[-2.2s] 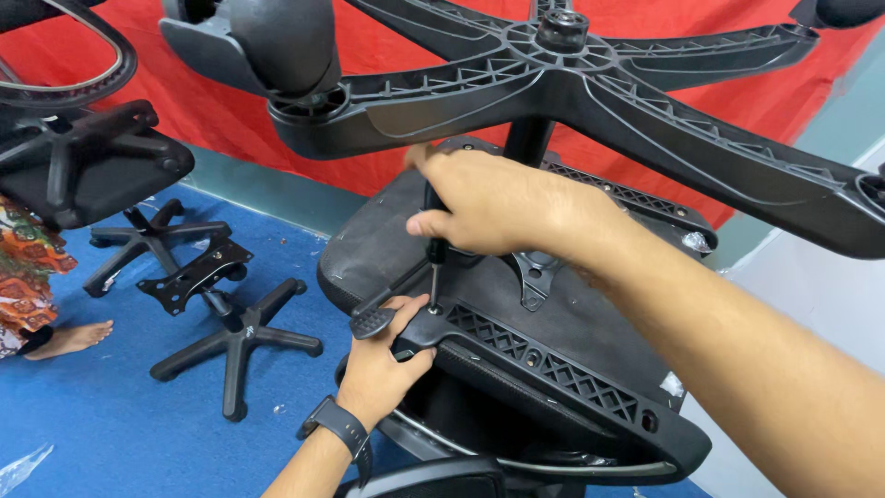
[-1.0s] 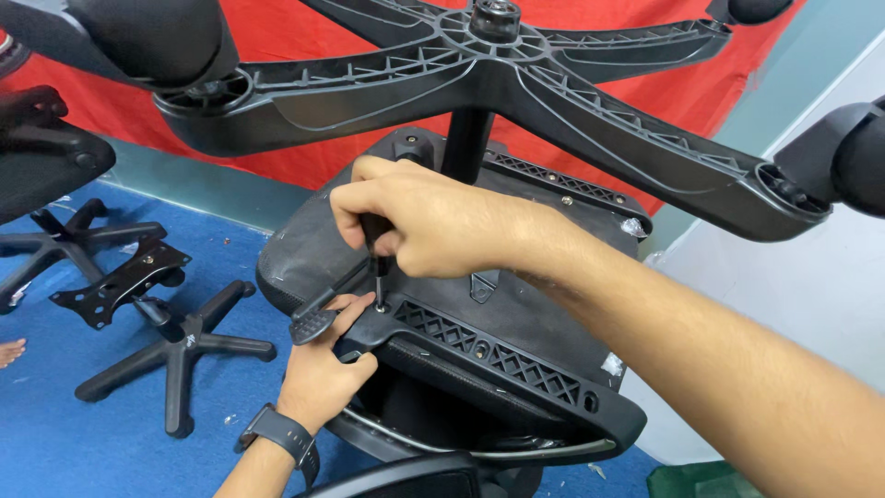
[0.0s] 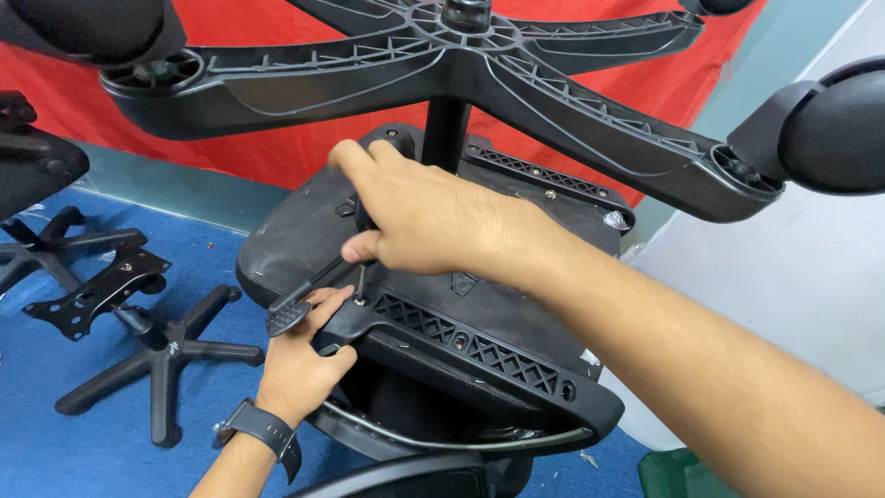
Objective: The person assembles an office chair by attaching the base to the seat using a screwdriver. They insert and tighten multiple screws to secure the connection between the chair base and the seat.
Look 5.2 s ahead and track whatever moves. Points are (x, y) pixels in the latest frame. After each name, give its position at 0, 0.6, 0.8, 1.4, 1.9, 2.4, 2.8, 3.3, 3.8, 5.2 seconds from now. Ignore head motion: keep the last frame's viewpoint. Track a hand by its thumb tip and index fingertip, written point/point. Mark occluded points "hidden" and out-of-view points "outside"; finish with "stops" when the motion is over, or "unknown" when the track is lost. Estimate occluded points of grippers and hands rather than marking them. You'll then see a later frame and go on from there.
left hand: (348, 352)/(347, 292) (345, 350)/(346, 290) (345, 351)/(346, 291) (344, 352)/(343, 293) (359, 346)/(338, 292) (357, 324)/(319, 308) (364, 312)/(312, 308) (355, 304)/(313, 293) (354, 307)/(335, 276) (344, 309)/(328, 284)
right hand: (346, 249)/(343, 190) (332, 224)/(350, 191) (329, 245)/(322, 203) (322, 220)/(364, 182) (340, 238)/(346, 199) (335, 238)/(358, 178) (345, 237)/(368, 179) (329, 222)/(382, 189) (351, 249)/(338, 224) (326, 231)/(337, 197)

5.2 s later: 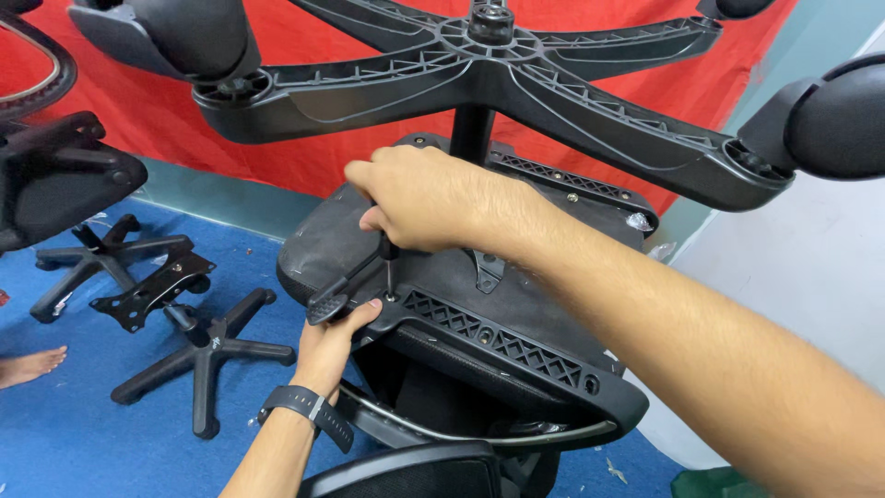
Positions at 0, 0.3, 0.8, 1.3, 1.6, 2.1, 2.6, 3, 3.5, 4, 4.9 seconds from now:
left hand: (376, 306)/(361, 283) (380, 309)/(349, 302) (383, 296)/(367, 288) (381, 297)/(373, 286) (380, 298)/(372, 289) (379, 298)/(360, 297) (380, 298)/(361, 297) (381, 300)/(359, 300) (379, 299)/(371, 287) (379, 299)/(366, 292) (378, 299)/(361, 292)
right hand: (364, 229)/(373, 198) (377, 236)/(347, 205) (335, 219)/(381, 182) (357, 233)/(368, 216) (354, 211)/(391, 178) (366, 228)/(369, 222) (365, 234)/(389, 209) (360, 246)/(352, 203) (362, 250)/(337, 215) (365, 225)/(396, 194) (358, 245)/(344, 185)

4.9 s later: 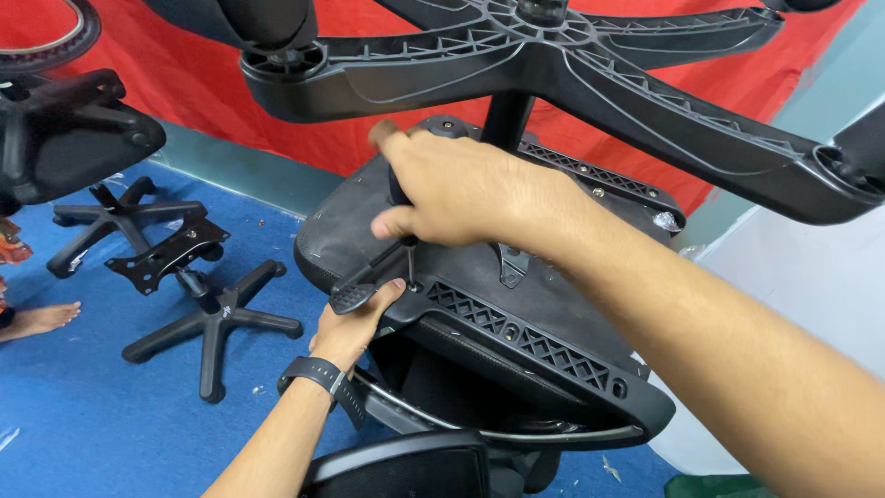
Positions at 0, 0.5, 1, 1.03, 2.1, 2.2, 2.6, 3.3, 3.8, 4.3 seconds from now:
black-handled screwdriver: (407, 227) (417, 231) (415, 224) (411, 227) (425, 230) (415, 226) (421, 226) (418, 228) stops
right hand: (392, 228)/(381, 163) (400, 212)/(405, 189) (417, 217)/(400, 203) (418, 218)/(399, 204) (411, 207)/(431, 192) (417, 222)/(407, 210) (402, 204)/(420, 188) (412, 232)/(410, 208) (399, 221)/(395, 199) (395, 213)/(405, 191)

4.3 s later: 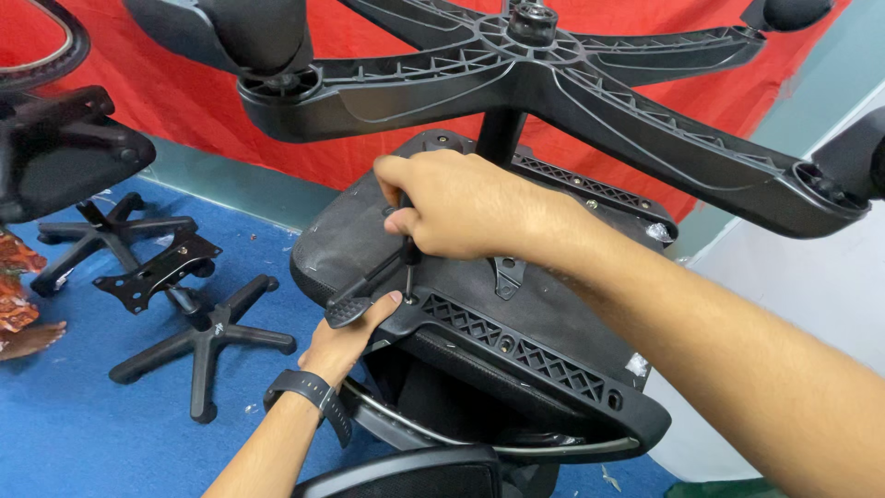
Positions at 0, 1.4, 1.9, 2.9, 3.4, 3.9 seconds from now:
black-handled screwdriver: (411, 246) (415, 252) (400, 239) (416, 248) (424, 252) (437, 240)
silver screw: (409, 300) (409, 299) (416, 287) (423, 291) (427, 293) (414, 297)
left hand: (400, 296)/(374, 288) (400, 298)/(384, 277) (400, 294)/(391, 275) (402, 292)/(386, 271) (401, 296)/(386, 271) (410, 287)/(393, 265)
right hand: (392, 228)/(401, 205) (386, 223)/(416, 181) (394, 255)/(383, 220) (386, 267)/(400, 228) (403, 232)/(414, 203) (414, 206)/(454, 181)

